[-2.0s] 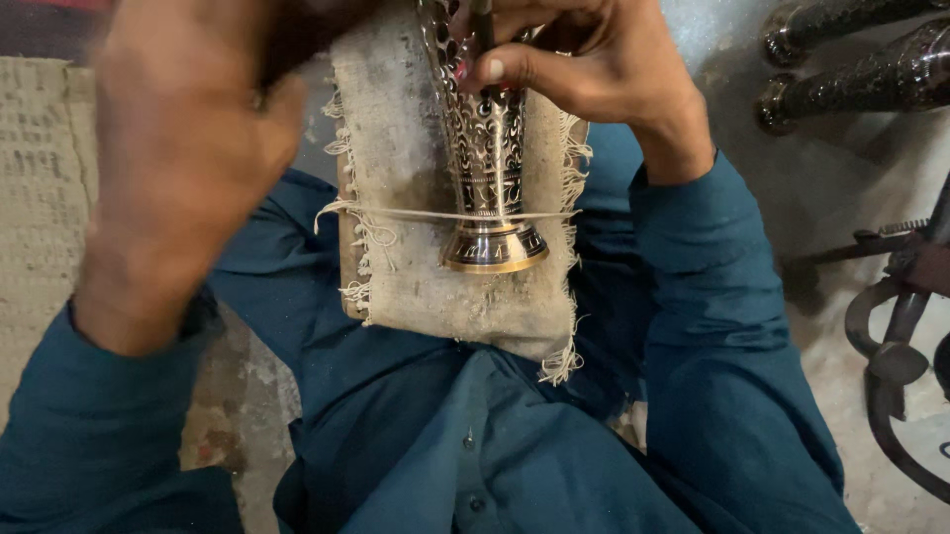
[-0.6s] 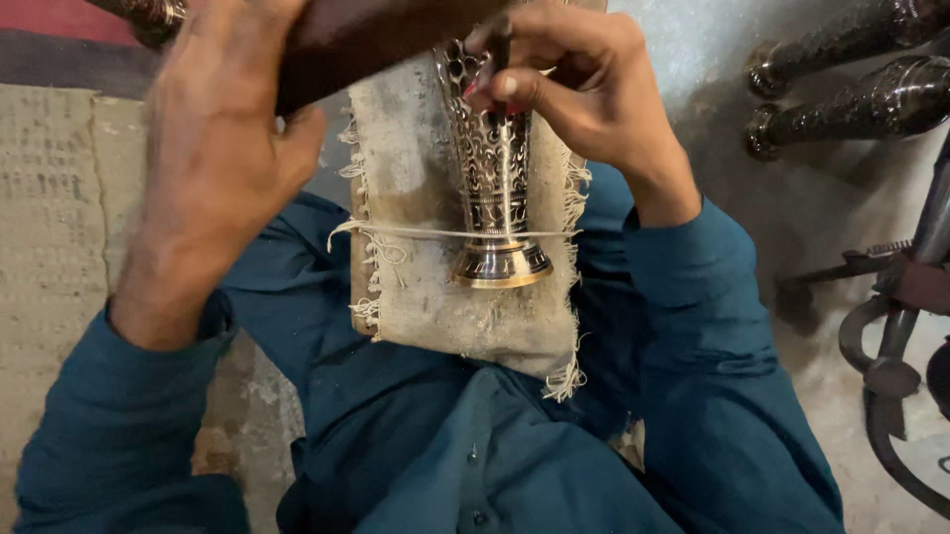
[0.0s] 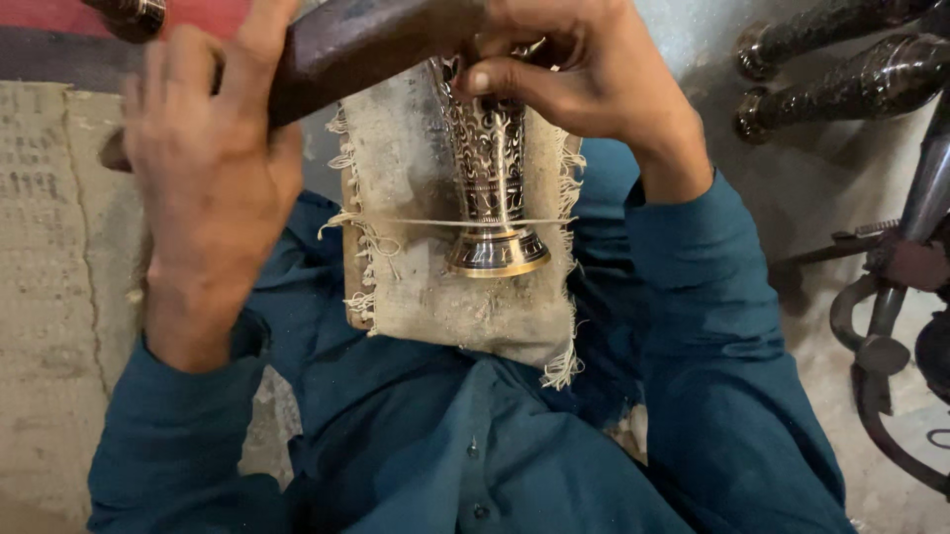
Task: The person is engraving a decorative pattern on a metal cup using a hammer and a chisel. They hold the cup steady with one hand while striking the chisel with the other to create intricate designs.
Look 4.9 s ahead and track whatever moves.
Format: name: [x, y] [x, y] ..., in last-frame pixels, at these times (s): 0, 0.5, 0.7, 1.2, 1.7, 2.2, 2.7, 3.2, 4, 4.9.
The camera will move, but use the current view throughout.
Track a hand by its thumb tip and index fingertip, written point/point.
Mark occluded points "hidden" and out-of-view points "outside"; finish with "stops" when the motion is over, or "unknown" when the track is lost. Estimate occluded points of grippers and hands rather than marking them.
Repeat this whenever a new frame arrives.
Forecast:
dark wooden mallet stick: [319, 62] [179, 134] [202, 147] [260, 94] [279, 78] [223, 91] [252, 71] [236, 53] [261, 53] [267, 54]
small metal chisel: [472, 53] [515, 6] [438, 4] [407, 28] [412, 33] [405, 23] [408, 34] [401, 20] [410, 25] [424, 22]
left hand: [280, 118]/[262, 12] [301, 205]/[195, 117] [335, 224]/[264, 151] [287, 173]/[209, 90] [249, 145]/[218, 54] [259, 142]/[176, 58] [236, 119]/[166, 6] [237, 120]/outside [238, 112]/[178, 1] [240, 116]/[207, 16]
right hand: [471, 84]/[469, 59] [521, 0]/[524, 5] [448, 46]/[436, 6] [416, 69]/[416, 56] [431, 66]/[428, 46] [423, 65]/[426, 52] [424, 67]/[427, 48] [421, 64]/[424, 50] [420, 58]/[421, 38] [438, 56]/[436, 33]

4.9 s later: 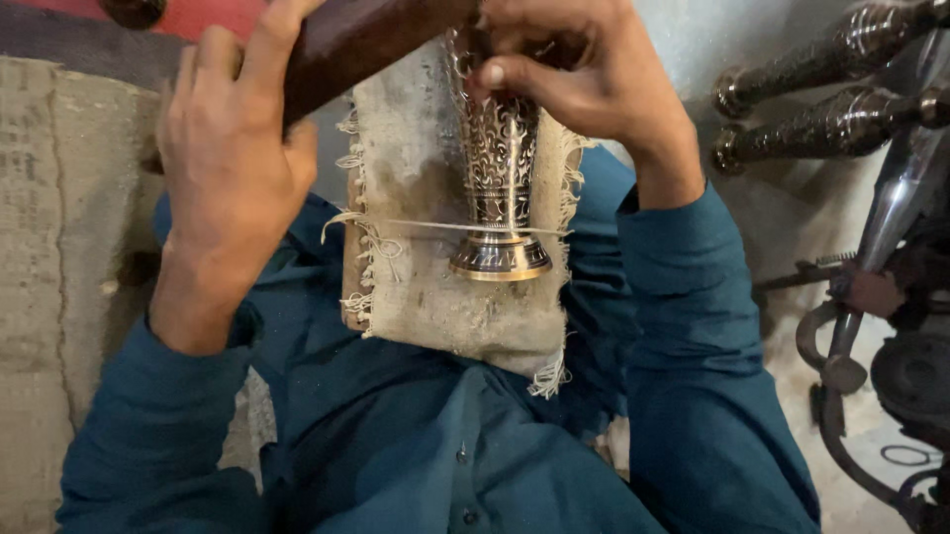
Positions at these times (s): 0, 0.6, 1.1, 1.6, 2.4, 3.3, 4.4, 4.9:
dark wooden mallet stick: [330, 56] [250, 76] [311, 59] [346, 30] [350, 16] [299, 17] [272, 33] [273, 34]
small metal chisel: [481, 42] [494, 14] [493, 26] [494, 23] [498, 21] [494, 11] [470, 18] [539, 8]
left hand: [291, 112]/[286, 17] [339, 128]/[277, 51] [304, 107]/[274, 4] [307, 88]/outside [306, 70]/outside [312, 69]/outside [301, 101]/outside [361, 109]/[308, 30]
right hand: [490, 73]/[489, 51] [494, 45]/[511, 43] [491, 56]/[498, 59] [499, 58]/[503, 52] [497, 55]/[496, 40] [502, 44]/[504, 32] [476, 62]/[484, 41] [545, 43]/outside

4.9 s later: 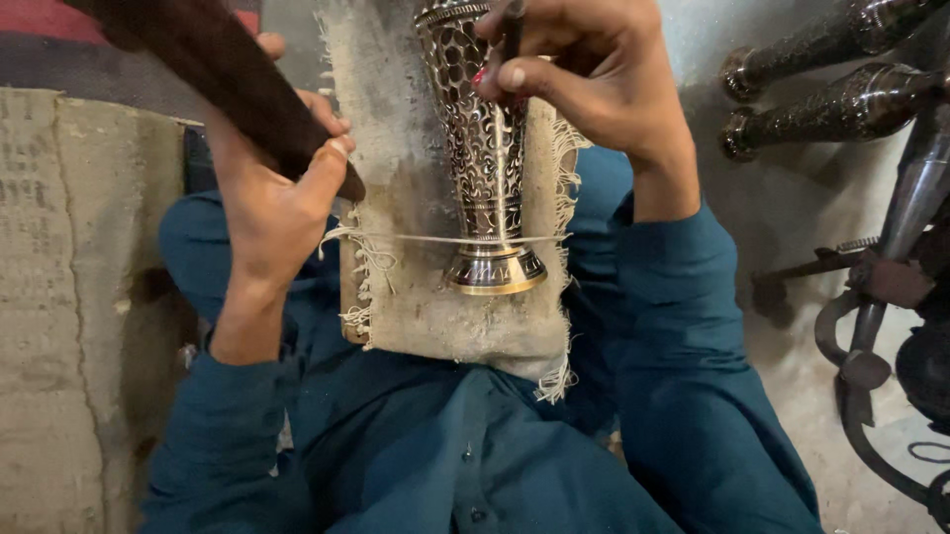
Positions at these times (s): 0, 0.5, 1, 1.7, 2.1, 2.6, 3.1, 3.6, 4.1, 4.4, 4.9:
dark wooden mallet stick: [237, 82] [336, 71] [407, 55] [344, 46] [344, 35] [335, 26] [357, 11] [340, 33] [350, 55] [289, 114] [234, 225]
small metal chisel: [509, 37] [553, 53] [561, 55] [558, 54] [555, 50] [557, 46] [549, 37] [525, 49] [533, 45] [688, 41] [611, 138]
left hand: [337, 146]/[272, 74] [347, 134]/[334, 18] [374, 103]/[398, 7] [333, 96]/[346, 25] [336, 77]/[345, 6] [286, 51]/[335, 6] [296, 70]/[319, 1] [275, 92]/[292, 28] [300, 92]/outside [296, 195]/[276, 120] [415, 303]/[431, 256]
right hand: [518, 73]/[513, 26] [552, 91]/[549, 56] [559, 96]/[558, 66] [557, 90]/[553, 61] [552, 83]/[549, 45] [549, 80]/[545, 48] [545, 73]/[539, 43] [528, 82]/[528, 38] [548, 72]/[545, 50] [688, 44]/[683, 33] [599, 139]/[618, 106]

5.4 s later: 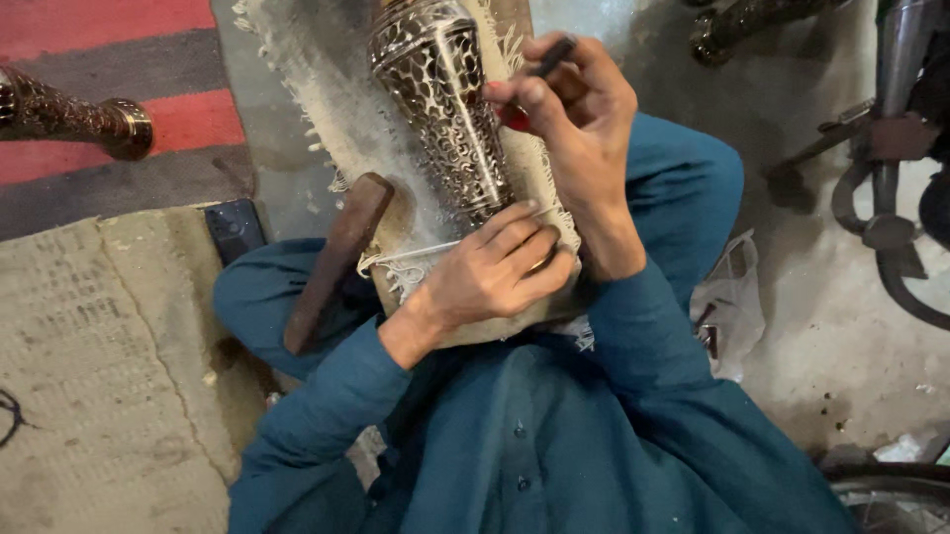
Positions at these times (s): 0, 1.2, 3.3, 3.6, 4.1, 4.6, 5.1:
dark wooden mallet stick: [337, 261] [284, 63] hidden [257, 66] [253, 82] [360, 251] [374, 274]
small metal chisel: [546, 64] [435, 85] [470, 84] [472, 84] [560, 74] [612, 238] [600, 273]
engraved metal vase: [448, 116] [452, 140] [452, 140] [452, 140] [452, 140] [452, 140] [481, 145]
left hand: [554, 265]/[567, 252] [196, 123]/[184, 38] [269, 94]/[251, 86] [261, 96]/[255, 87] [242, 157]/[228, 92] [376, 286]/[358, 225] [531, 307]/[582, 270]
right hand: [530, 83]/[534, 52] [418, 108]/[432, 68] [455, 102]/[464, 63] [457, 102]/[463, 66] [547, 82]/[548, 51] [606, 234]/[600, 225] [587, 277]/[585, 239]

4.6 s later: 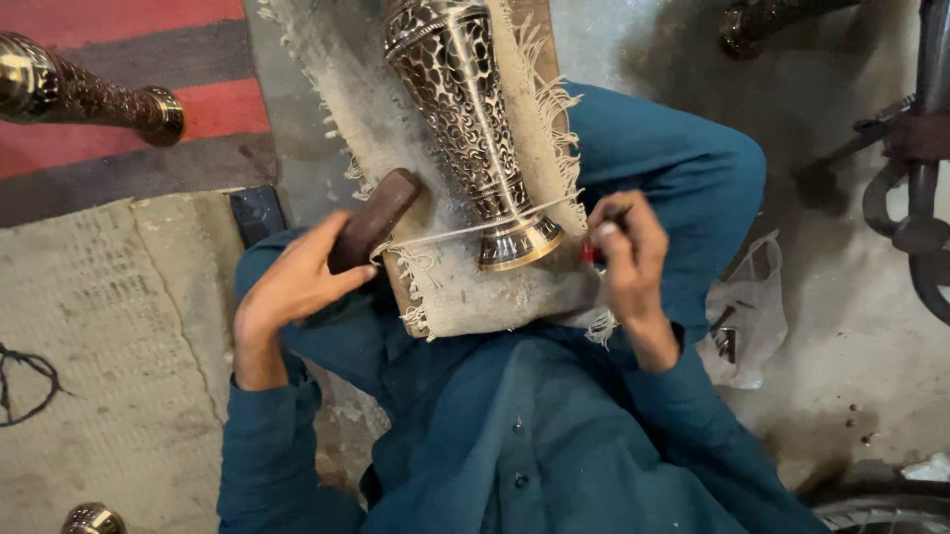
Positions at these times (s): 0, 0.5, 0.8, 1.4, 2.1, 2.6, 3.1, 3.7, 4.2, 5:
dark wooden mallet stick: [361, 234] [374, 259] [374, 259] [374, 259] [374, 259] [379, 233] [334, 123] [341, 57] [296, 78] [326, 45]
small metal chisel: [610, 225] [596, 263] [617, 291] [675, 257] [603, 47] [506, 21] [504, 26] [487, 28] [516, 5] [517, 6]
engraved metal vase: [462, 111] [480, 127] [507, 178] [527, 196] [524, 145] stops
left hand: [368, 268]/[353, 206] [519, 293]/[571, 255] [553, 357]/[592, 318] [566, 362]/[612, 339] [578, 309]/[601, 261] [384, 271]/[360, 226] [355, 190]/[314, 143] [311, 112]/[291, 28] [322, 104]/[288, 20] [283, 87]/[283, 55]
right hand: [604, 221]/[598, 212] [583, 267]/[581, 225] [596, 317]/[587, 273] [652, 259]/[649, 245] [592, 69]/[592, 30] [499, 52]/[493, 13] [497, 53]/[496, 12] [499, 57]/[491, 12] [509, 36]/outside [507, 39]/outside

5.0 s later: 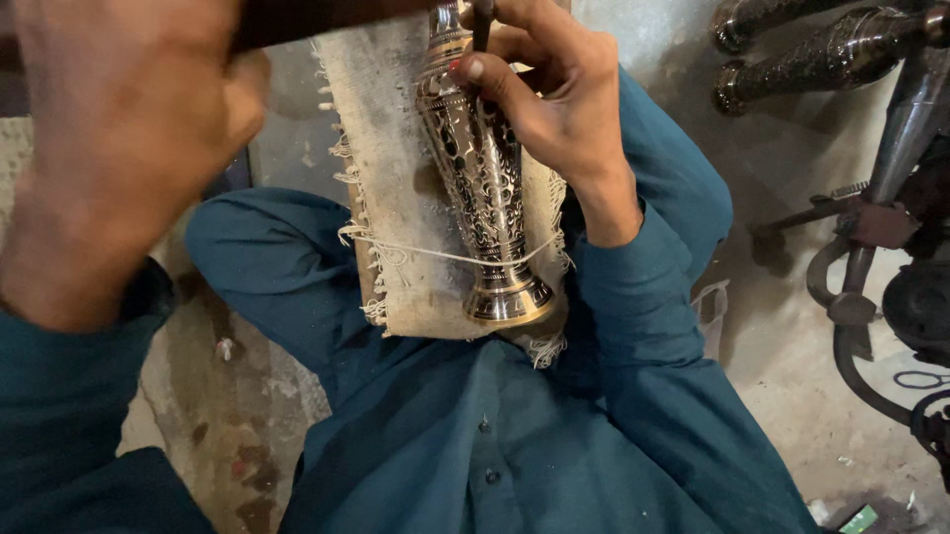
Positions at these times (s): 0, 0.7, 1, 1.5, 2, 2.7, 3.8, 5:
dark wooden mallet stick: [289, 18] [260, 12] [288, 7] outside [277, 77] [310, 22] [273, 19] outside
small metal chisel: [481, 33] [481, 37] [482, 41] [480, 43] [525, 55] [502, 74] [516, 57] [517, 60]
left hand: [220, 58]/[223, 26] [245, 53]/outside [263, 44]/outside [252, 55]/outside [358, 138]/[321, 57] [274, 55]/outside [285, 49]/[278, 0] [266, 29]/outside
right hand: [468, 62]/[475, 3] [470, 63]/[473, 12] [471, 66]/[472, 17] [473, 69]/[475, 10] [514, 80]/[512, 42] [498, 93]/[506, 51] [506, 80]/[515, 31] [507, 84]/[508, 39]

